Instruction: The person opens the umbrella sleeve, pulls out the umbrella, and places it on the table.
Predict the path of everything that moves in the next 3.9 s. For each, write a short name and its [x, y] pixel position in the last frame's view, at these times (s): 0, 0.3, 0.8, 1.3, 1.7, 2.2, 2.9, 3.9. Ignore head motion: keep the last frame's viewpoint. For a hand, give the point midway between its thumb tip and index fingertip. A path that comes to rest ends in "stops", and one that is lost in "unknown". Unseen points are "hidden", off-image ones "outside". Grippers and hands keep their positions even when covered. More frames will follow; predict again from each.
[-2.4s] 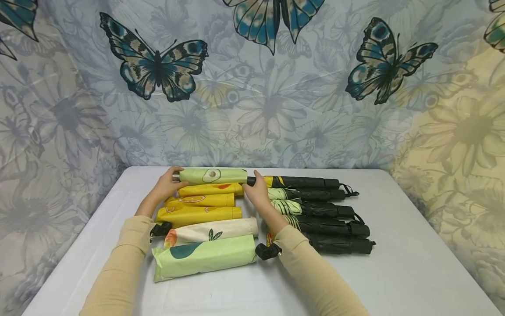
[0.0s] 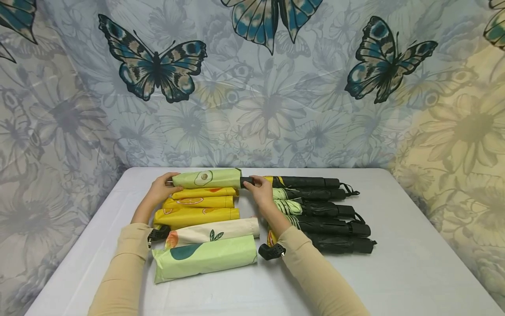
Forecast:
black and yellow folded umbrella: [217, 178] [219, 178] [230, 177] [246, 175] [258, 172] [274, 167] [292, 169] [297, 171]
right hand: [254, 179] [257, 177] [272, 171] [289, 165] [300, 162] [317, 158] [335, 162] [341, 164]

